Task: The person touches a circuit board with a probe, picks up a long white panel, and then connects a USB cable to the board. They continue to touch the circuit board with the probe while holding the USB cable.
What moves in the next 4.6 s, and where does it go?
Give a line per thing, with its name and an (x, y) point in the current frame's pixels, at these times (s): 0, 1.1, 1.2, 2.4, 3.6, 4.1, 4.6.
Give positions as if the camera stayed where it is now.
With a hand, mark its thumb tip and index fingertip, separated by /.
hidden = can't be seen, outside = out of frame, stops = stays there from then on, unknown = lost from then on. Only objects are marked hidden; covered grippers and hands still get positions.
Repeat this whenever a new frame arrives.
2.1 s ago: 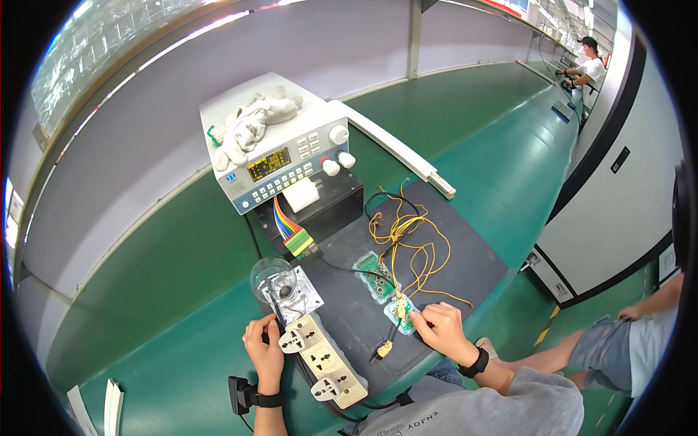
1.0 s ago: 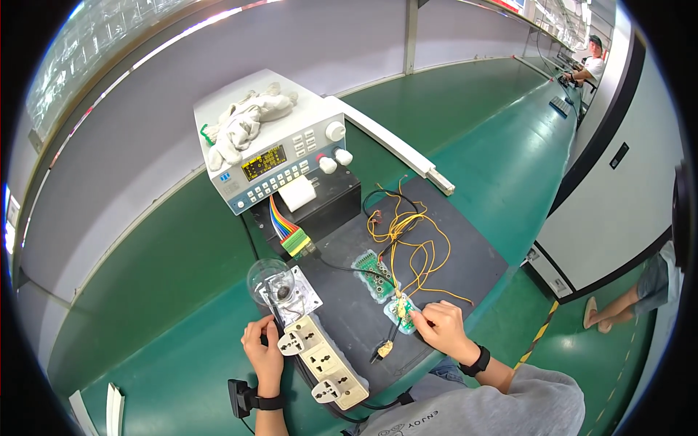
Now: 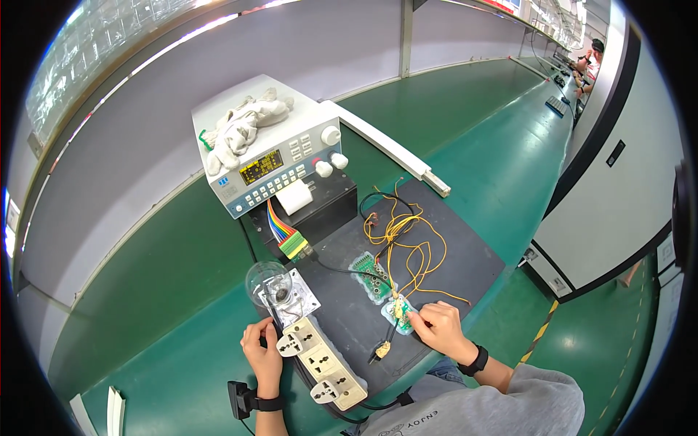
left hand: (271, 326)/(271, 323) (270, 326)/(270, 322) (271, 326)/(271, 322) (280, 312)/(282, 309) stops
right hand: (409, 315)/(428, 325) (409, 316)/(427, 326) (410, 316)/(427, 326) (414, 303)/(434, 313) stops

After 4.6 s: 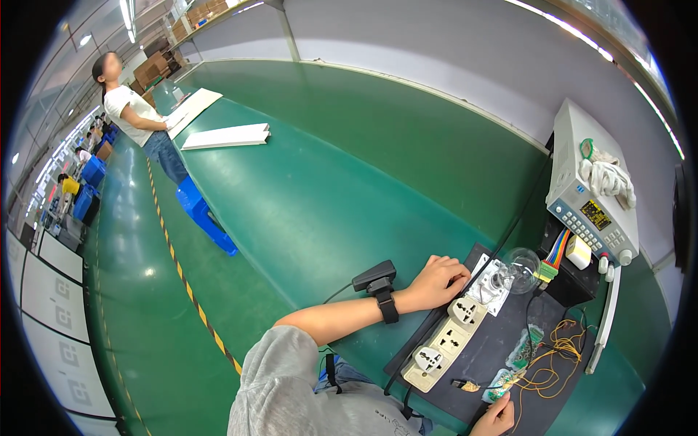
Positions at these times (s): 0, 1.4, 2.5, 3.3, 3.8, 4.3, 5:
left hand: (465, 281)/(466, 280) (463, 279)/(466, 278) (445, 266)/(446, 265) (443, 265)/(444, 264) unknown
right hand: (508, 394)/(498, 412) (507, 394)/(496, 413) (493, 388)/(481, 406) stops

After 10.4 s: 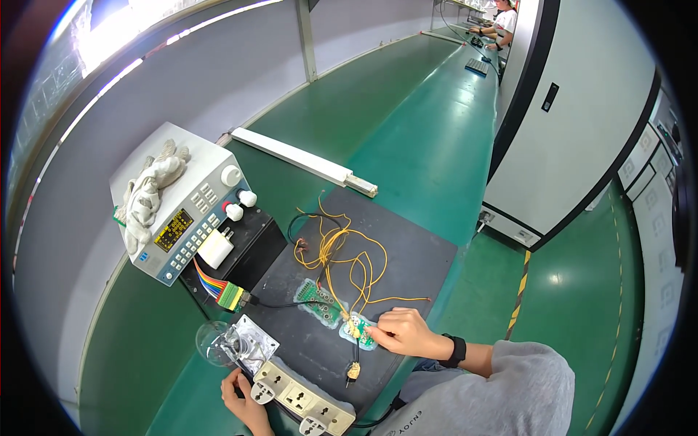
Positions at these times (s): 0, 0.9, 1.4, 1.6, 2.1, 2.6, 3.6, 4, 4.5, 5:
black USB cable with yellow-taped plug: (353, 372) (353, 372) (353, 372) (353, 372) (353, 370) (340, 383) (339, 380) (341, 381) (336, 385) (351, 394)
right hand: (368, 331)/(391, 336) (374, 327)/(396, 332) (378, 322)/(399, 328) (378, 322)/(399, 329) (367, 353)/(385, 350) (359, 376)/(361, 349) (351, 364)/(345, 358) (356, 363)/(342, 361) (354, 385)/(345, 374) (349, 383)/(338, 370)

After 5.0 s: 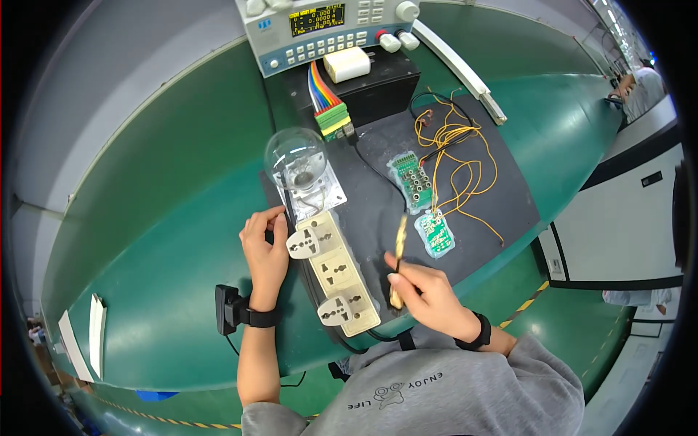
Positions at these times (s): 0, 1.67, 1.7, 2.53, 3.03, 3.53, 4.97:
black USB cable with yellow-taped plug: (396, 294) (384, 240) (381, 242) (433, 265) (430, 260) (424, 267) (415, 278)
left hand: (283, 217)/(283, 213) (270, 220)/(269, 216) (272, 220)/(271, 216) (299, 214)/(300, 207) (288, 219)/(289, 213) stops
right hand: (392, 282)/(389, 262) (382, 271)/(386, 245) (379, 272)/(386, 245) (431, 258)/(439, 263) (438, 248)/(440, 227) (425, 261)/(440, 249) (405, 284)/(422, 276)

